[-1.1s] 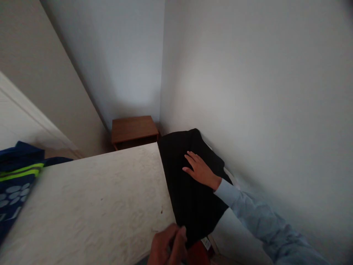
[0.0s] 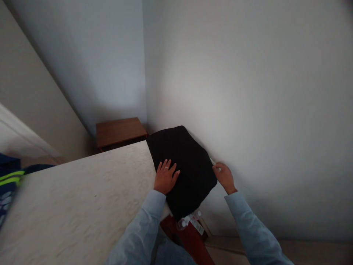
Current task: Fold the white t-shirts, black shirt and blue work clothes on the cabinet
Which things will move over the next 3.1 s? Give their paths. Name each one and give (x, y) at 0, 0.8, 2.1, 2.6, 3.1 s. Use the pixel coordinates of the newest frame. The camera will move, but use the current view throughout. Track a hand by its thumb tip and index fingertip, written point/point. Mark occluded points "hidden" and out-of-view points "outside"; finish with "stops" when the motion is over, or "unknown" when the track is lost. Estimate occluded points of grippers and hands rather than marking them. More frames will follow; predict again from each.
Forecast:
left hand: (178, 171)/(175, 164) (178, 173)/(176, 165) (177, 174)/(176, 166) (191, 209)/(186, 190) (185, 213)/(185, 193)
right hand: (214, 166)/(213, 168) (206, 166)/(205, 162) (185, 145)/(188, 140) (176, 154)/(177, 144) (204, 185)/(206, 173)

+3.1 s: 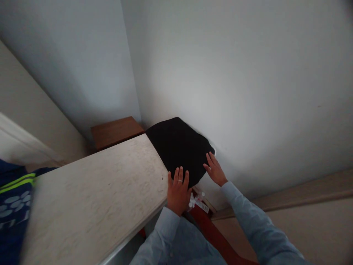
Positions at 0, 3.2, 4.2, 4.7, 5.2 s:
bright blue short-sleeved work shirt: hidden hidden (93, 127) (140, 64) (102, 95)
left hand: (190, 187)/(188, 171) outside unknown

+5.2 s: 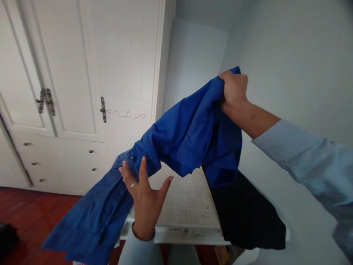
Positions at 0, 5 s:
bright blue short-sleeved work shirt: (199, 132) (180, 204)
right hand: (220, 77)/(218, 77) (208, 218)/(206, 203)

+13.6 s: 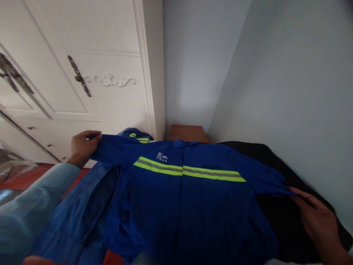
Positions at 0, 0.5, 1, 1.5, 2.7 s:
bright blue short-sleeved work shirt: (185, 199) (183, 196) (182, 203) (187, 208) hidden
left hand: (103, 137)/(100, 133) (112, 146)/(107, 136) (143, 203)/(140, 190) (125, 236)/(110, 223) unknown

